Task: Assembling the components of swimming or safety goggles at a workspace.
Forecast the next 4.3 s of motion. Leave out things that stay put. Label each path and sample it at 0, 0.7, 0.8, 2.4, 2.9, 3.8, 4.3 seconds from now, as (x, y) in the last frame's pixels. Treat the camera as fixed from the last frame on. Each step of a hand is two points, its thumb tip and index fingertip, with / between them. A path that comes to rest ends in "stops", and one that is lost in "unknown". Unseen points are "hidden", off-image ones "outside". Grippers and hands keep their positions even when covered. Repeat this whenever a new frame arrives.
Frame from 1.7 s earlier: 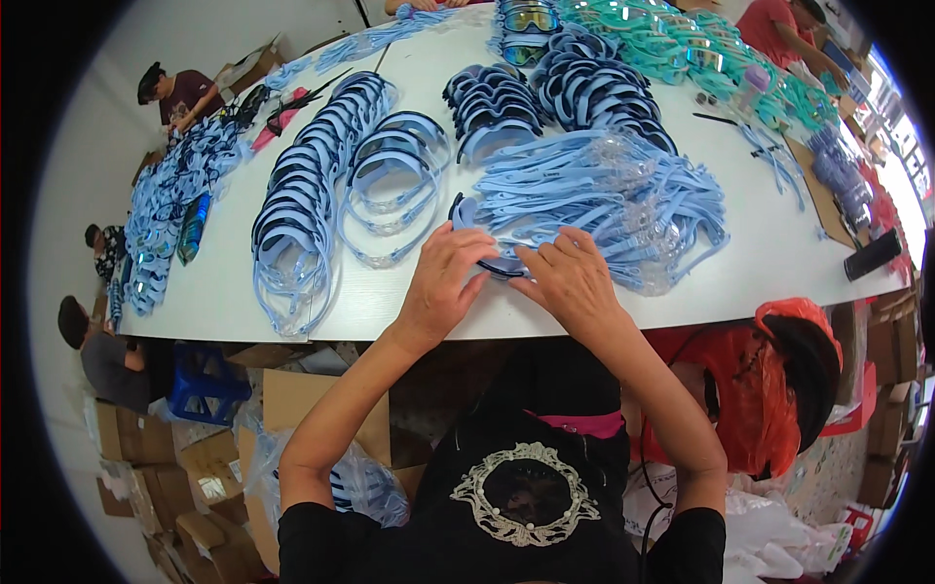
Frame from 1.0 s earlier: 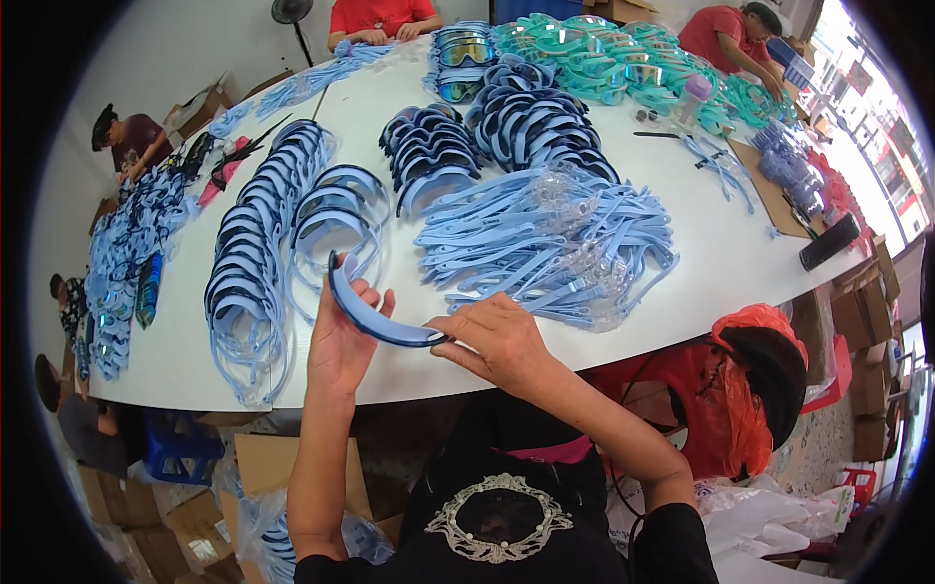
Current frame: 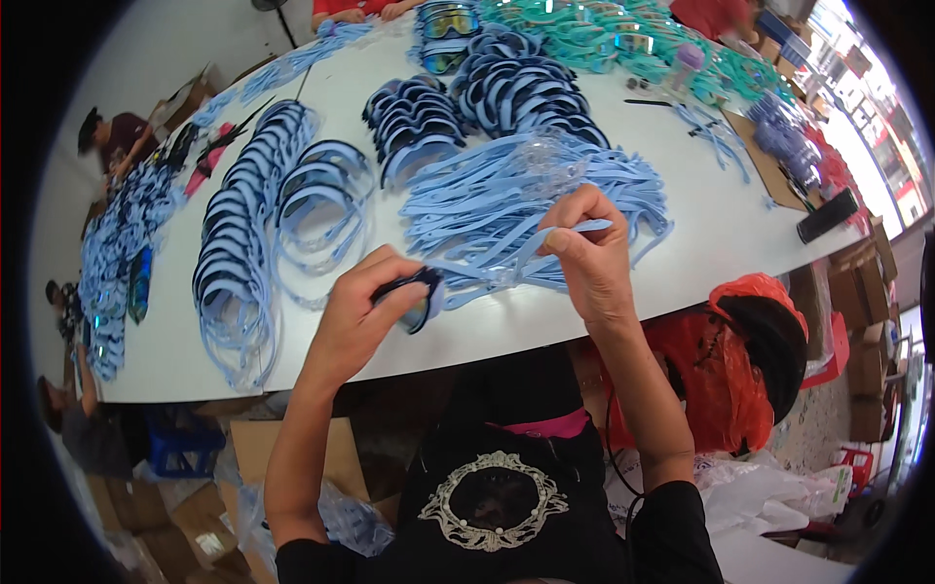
blue and navy goggle frame: (409, 296) (437, 300) (435, 305) (306, 216) stops
light blue strap with clear buckle: (501, 274) (472, 286) (472, 287) (356, 309) stops
blue and navy goggle frame: (419, 149) (419, 149) (419, 149) (419, 149) (421, 155) (400, 219) (384, 230)
left hand: (418, 291)/(420, 281) (450, 315)/(450, 292) (450, 314)/(452, 293) (350, 167)/(366, 155) (447, 159)/(439, 147) (422, 246)/(427, 223) (408, 255)/(423, 217)
right hand: (542, 239)/(559, 223) (465, 302)/(488, 304) (465, 305)/(488, 305) unknown

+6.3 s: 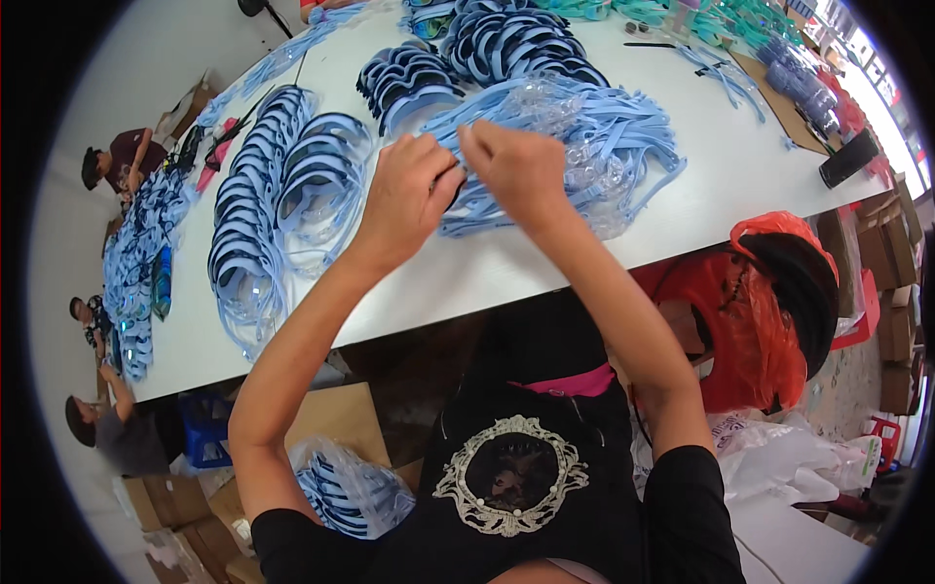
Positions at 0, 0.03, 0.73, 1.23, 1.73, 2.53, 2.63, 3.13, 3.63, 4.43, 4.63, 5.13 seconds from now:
blue and navy goggle frame: (435, 175) (436, 178) (345, 181) (230, 223) (410, 226) (426, 244) (417, 233) (345, 199) (350, 211) (304, 189) stops
light blue strap with clear buckle: (489, 153) (487, 151) (454, 211) (469, 160) (468, 197) (477, 213) (464, 191) (389, 182) (389, 276) (363, 269) (372, 270) (376, 266)
left hand: (460, 174)/(450, 171) (460, 173)/(449, 171) (297, 146)/(334, 135) (185, 223)/(194, 198) (421, 227)/(429, 205) (454, 228)/(452, 226) (451, 216)/(451, 217) (389, 235)/(351, 147) (368, 238)/(337, 167) (289, 208)/(289, 184) (284, 200)/(293, 186) (342, 201)/(318, 152)
right hand: (461, 136)/(482, 151) (462, 128)/(483, 145) (404, 223)/(406, 212) (612, 138)/(608, 131) (477, 183)/(484, 188) (456, 189)/(482, 207) (458, 155)/(482, 178) (422, 121)/(390, 136) (409, 173)/(395, 165) (418, 229)/(406, 214) (427, 232)/(416, 222) (424, 258)/(412, 251)

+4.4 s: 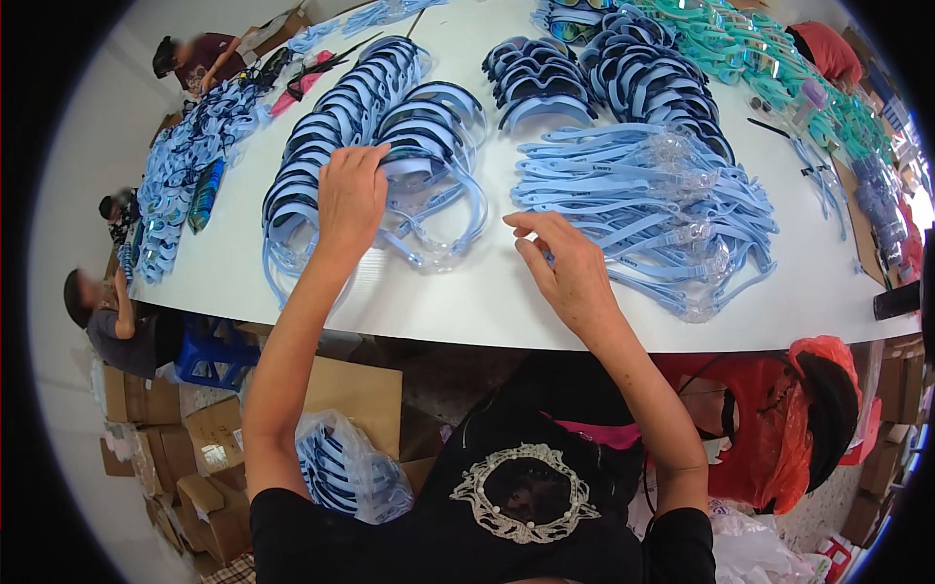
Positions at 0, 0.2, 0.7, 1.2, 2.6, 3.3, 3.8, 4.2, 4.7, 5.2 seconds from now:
blue and navy goggle frame: (406, 156) (407, 154) (411, 157) (430, 115) (403, 127) stops
light blue strap with clear buckle: (438, 258) (446, 263) (454, 264) (450, 205) (444, 217) stops
stack of strapped blue goggles: (431, 117) (431, 117) (432, 115) (448, 99) (426, 97) stops
blue and navy goggle frame: (546, 109) (546, 109) (546, 109) (546, 109) (521, 149) (503, 199) (528, 250) (526, 244) (434, 214) (407, 187)
light blue strap with clear buckle: hidden hidden hidden hidden (591, 214) (589, 225) (600, 261) (602, 288) (614, 259) (630, 230)
left hand: (379, 170)/(386, 143) (376, 159)/(389, 147) (440, 182)/(433, 122) (444, 122)/(458, 79) (539, 165)/(555, 148) (543, 221)/(538, 207) (524, 242)/(526, 218) (457, 214)/(489, 205) (389, 189)/(415, 177) (365, 134)/(392, 129)
right hand: (522, 246)/(515, 226) (529, 251)/(522, 238) (514, 275)/(505, 264) (513, 275)/(505, 266) (564, 210)/(569, 199) (561, 219)/(576, 219) (568, 262)/(571, 252) (552, 308)/(556, 284) (625, 271)/(628, 252) (721, 240)/(718, 218)

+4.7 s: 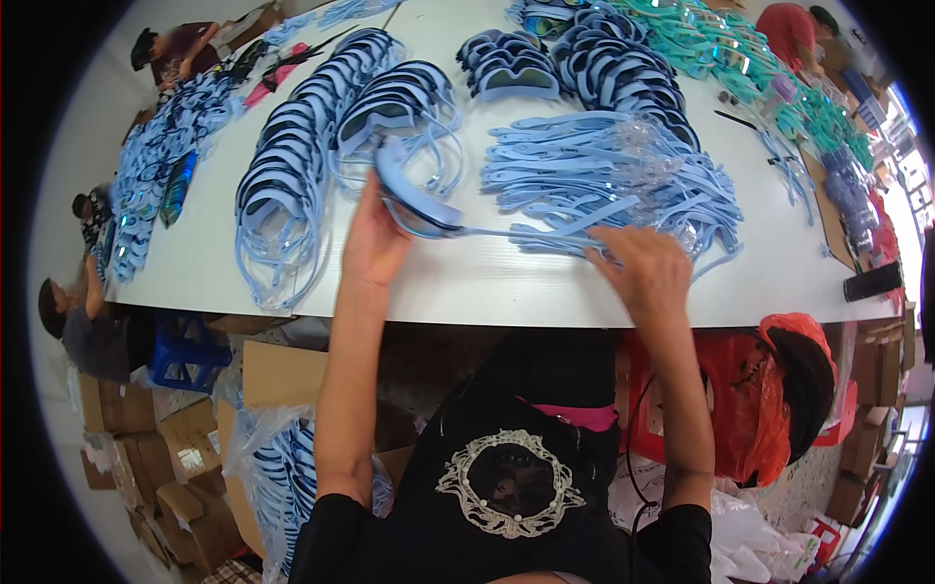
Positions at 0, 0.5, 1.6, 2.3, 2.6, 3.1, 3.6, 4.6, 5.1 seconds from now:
blue and navy goggle frame: (409, 197) (383, 170) (498, 154) (524, 195) (531, 202) (532, 197) (396, 108) (369, 137) (369, 137)
light blue strap with clear buckle: (584, 238) (598, 211) (654, 259) (593, 199) (593, 209) (577, 181) (435, 182) (406, 245) (406, 245)
blue and navy goggle frame: (516, 83) (516, 83) (516, 83) (516, 83) (516, 83) (516, 83) (516, 83) (498, 139) (500, 127)
left hand: (366, 172)/(391, 161) (345, 118)/(371, 113) (502, 130)/(515, 128) (561, 221)/(568, 191) (556, 219)/(563, 202) (560, 204)/(553, 195) (571, 265)/(594, 275) (450, 95)/(476, 81) (494, 114)/(498, 88)
right hand: (595, 249)/(598, 231) (688, 220)/(685, 199) (770, 275)/(769, 242) (581, 195)/(584, 183) (572, 195)/(585, 195) (564, 128)/(582, 157) (487, 89)/(464, 116) (529, 79)/(533, 73) (583, 127)/(576, 118)

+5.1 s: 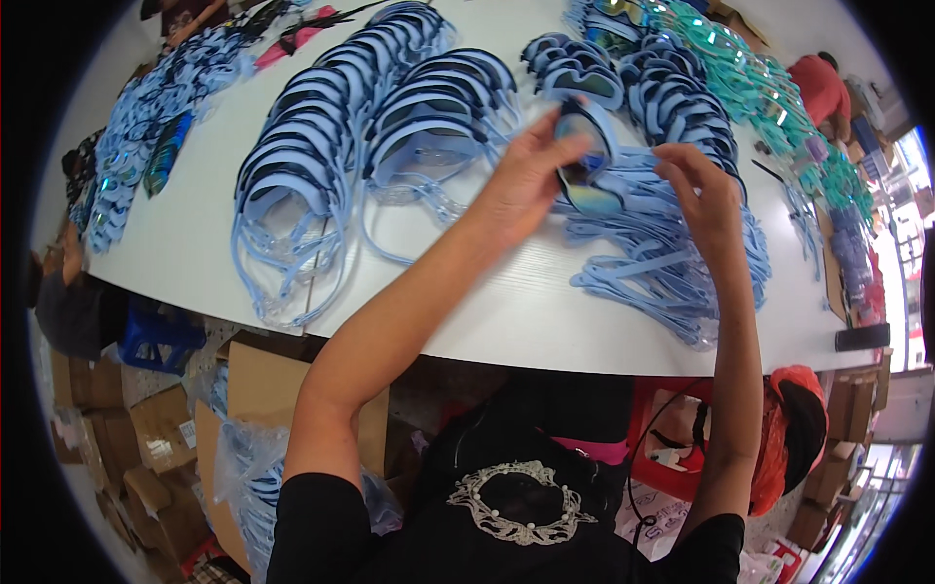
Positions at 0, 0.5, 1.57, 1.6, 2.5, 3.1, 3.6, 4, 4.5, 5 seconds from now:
blue and navy goggle frame: (587, 153) (556, 135) (585, 179) (587, 180) (516, 101) (468, 99) (593, 191) (623, 226) (618, 245) (620, 255)
light blue strap with clear buckle: hidden (636, 183) (640, 174) (639, 172) (697, 197) (681, 175) (723, 241) (663, 228) (660, 235) (654, 236)
left hand: (586, 138)/(585, 106) (575, 137)/(567, 119) (610, 206)/(602, 193) (612, 203)/(603, 190) (464, 62)/(484, 56) (401, 52)/(425, 45) (572, 141)/(585, 142) (627, 228)/(634, 207) (640, 239)/(646, 231) (651, 247)/(648, 248)
right hand: (663, 170)/(657, 158) (611, 172)/(615, 168) (603, 154)/(622, 178) (606, 146)/(624, 171) (694, 218)/(704, 205) (767, 217)/(771, 214) (823, 233)/(814, 206) (669, 218)/(659, 202) (663, 221)/(679, 222) (648, 207)/(678, 229)

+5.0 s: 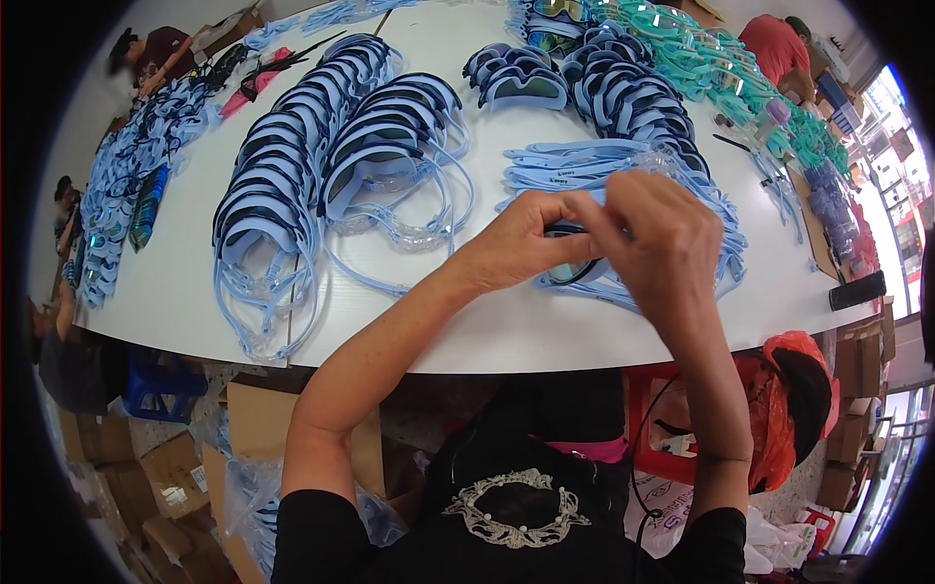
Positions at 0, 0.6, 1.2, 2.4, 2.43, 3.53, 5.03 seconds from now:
blue and navy goggle frame: (570, 251) (595, 199) (375, 165) hidden hidden (389, 190) (389, 190)
light blue strap with clear buckle: (606, 226) (628, 162) (379, 320) (400, 329) (400, 329) hidden hidden
stack of blue and navy goggle frames: (516, 76) (516, 76) (516, 76) (516, 97) (515, 98) (531, 215) (501, 212)
blue and navy goggle frame: (524, 91) (524, 91) (524, 91) (528, 107) (528, 108) (539, 250) (510, 301)
left hand: (602, 237)/(602, 239) (596, 244)/(588, 143) (359, 166)/(373, 149) (510, 104)/(502, 68) (510, 103)/(501, 69) (496, 254)/(534, 190) (533, 324)/(542, 286)
right hand: (589, 198)/(623, 214) (639, 107)/(634, 155) (545, 221)/(536, 212) (539, 231)/(538, 224) (540, 229)/(538, 223) (605, 249)/(601, 227) (593, 268)/(588, 256)

